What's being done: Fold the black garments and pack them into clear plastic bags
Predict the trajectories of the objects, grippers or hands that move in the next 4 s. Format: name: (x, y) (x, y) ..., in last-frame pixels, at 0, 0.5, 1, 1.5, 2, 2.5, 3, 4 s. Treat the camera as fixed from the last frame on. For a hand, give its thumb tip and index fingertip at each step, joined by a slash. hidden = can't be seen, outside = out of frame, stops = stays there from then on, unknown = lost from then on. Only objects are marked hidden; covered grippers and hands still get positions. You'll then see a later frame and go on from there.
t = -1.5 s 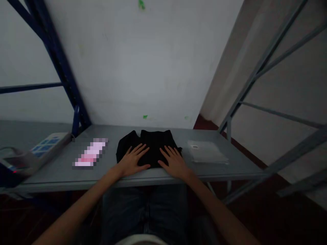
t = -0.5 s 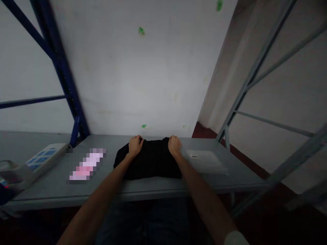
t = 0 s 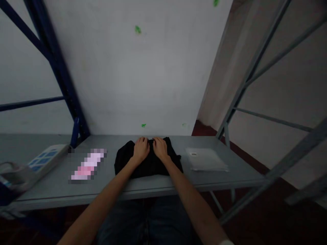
left hand: (148, 143)/(149, 141) (145, 149)/(145, 143) (144, 149)/(144, 142) (147, 157)/(148, 151) (149, 169)/(147, 154) unknown
right hand: (155, 141)/(153, 139) (155, 148)/(158, 142) (156, 146)/(159, 140) (152, 160)/(154, 152) (154, 170)/(159, 155) (153, 172)/(159, 156) (152, 164)/(157, 151) (153, 175)/(155, 161)

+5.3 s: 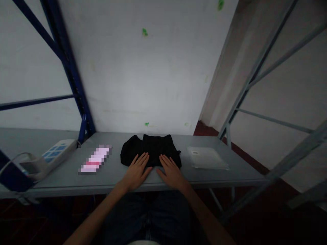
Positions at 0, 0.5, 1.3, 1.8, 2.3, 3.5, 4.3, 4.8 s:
left hand: (152, 169)/(151, 156) (152, 169)/(151, 156) (152, 169)/(151, 156) (152, 169)/(151, 156) (152, 169)/(151, 156) (153, 173)/(152, 157) (146, 138)/(146, 136) (145, 137)/(146, 135)

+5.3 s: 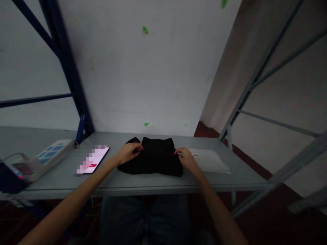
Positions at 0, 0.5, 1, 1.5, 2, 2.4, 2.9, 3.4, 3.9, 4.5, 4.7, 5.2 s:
left hand: (139, 151)/(142, 149) (143, 157)/(143, 151) (141, 150)/(141, 150) (133, 139)/(134, 139) (122, 159)/(129, 155) (123, 166)/(124, 167) (124, 154)/(126, 154) (128, 149)/(126, 148) (128, 152)/(124, 152) (126, 152)/(122, 144) (128, 149)/(124, 142) (149, 140)/(145, 134)
right hand: (180, 155)/(174, 154) (175, 156)/(172, 153) (175, 155)/(172, 154) (175, 159)/(172, 156) (183, 173)/(178, 170) (185, 169)/(181, 166) (185, 160)/(182, 158) (178, 152)/(177, 150) (178, 150)/(178, 149) (142, 156)/(147, 145) (130, 160)/(142, 146) (139, 161)/(149, 149)

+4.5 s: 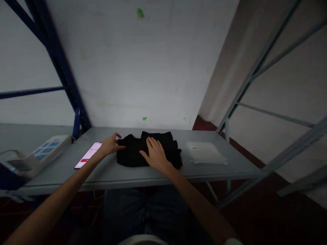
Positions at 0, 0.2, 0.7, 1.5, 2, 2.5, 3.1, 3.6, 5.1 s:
small black garment: (149, 148) (150, 148) (157, 147) (155, 149) (155, 149) (163, 148) (161, 151) stops
clear plastic bag with barcode label: (206, 152) (206, 152) (206, 152) (206, 152) (206, 152) (206, 152) (206, 152) (208, 153) (163, 142)
left hand: (126, 146)/(121, 139) (127, 144)/(122, 136) (148, 134)/(144, 128) (146, 153)/(144, 146) (143, 148)/(143, 145) (161, 149)/(165, 142) (153, 153)/(154, 150) (151, 155)/(152, 147) (150, 153)/(151, 152)
right hand: (142, 150)/(146, 139) (130, 154)/(141, 141) (139, 155)/(149, 143) (154, 152)/(158, 143) (147, 154)/(153, 143) (171, 146)/(173, 141) (167, 148)/(169, 146) (184, 157)/(184, 152) (153, 152)/(150, 151)

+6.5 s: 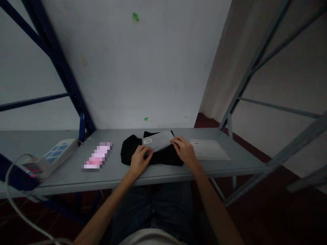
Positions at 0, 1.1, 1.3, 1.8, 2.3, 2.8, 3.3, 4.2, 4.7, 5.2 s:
clear plastic bag with barcode label: (158, 141) (156, 139) (156, 139) (156, 139) (152, 140) (147, 141) stops
left hand: (152, 152)/(151, 153) (155, 156)/(155, 155) (154, 157)/(155, 155) (149, 153)/(152, 145) (146, 152)/(147, 143) stops
right hand: (174, 143)/(170, 142) (158, 152)/(158, 148) (157, 152)/(157, 144) (154, 151)/(156, 141) (155, 148)/(153, 145) (165, 149)/(168, 143) (164, 148)/(166, 144) (162, 149)/(163, 142) (165, 148)/(166, 141) (164, 148)/(165, 142)

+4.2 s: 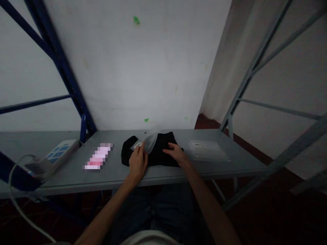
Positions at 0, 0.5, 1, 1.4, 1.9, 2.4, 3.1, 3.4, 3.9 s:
left hand: (145, 152)/(145, 142) (145, 152)/(145, 142) (145, 152)/(145, 142) (146, 152)/(146, 142) (146, 152)/(146, 142) (146, 152)/(146, 142) (151, 156)/(154, 145) stops
right hand: (162, 150)/(163, 143) (165, 149)/(166, 142) (164, 149)/(165, 143) (164, 150)/(166, 147) (165, 148)/(167, 143) (169, 147)/(171, 142) (161, 146)/(164, 141) (158, 145)/(159, 143) unknown

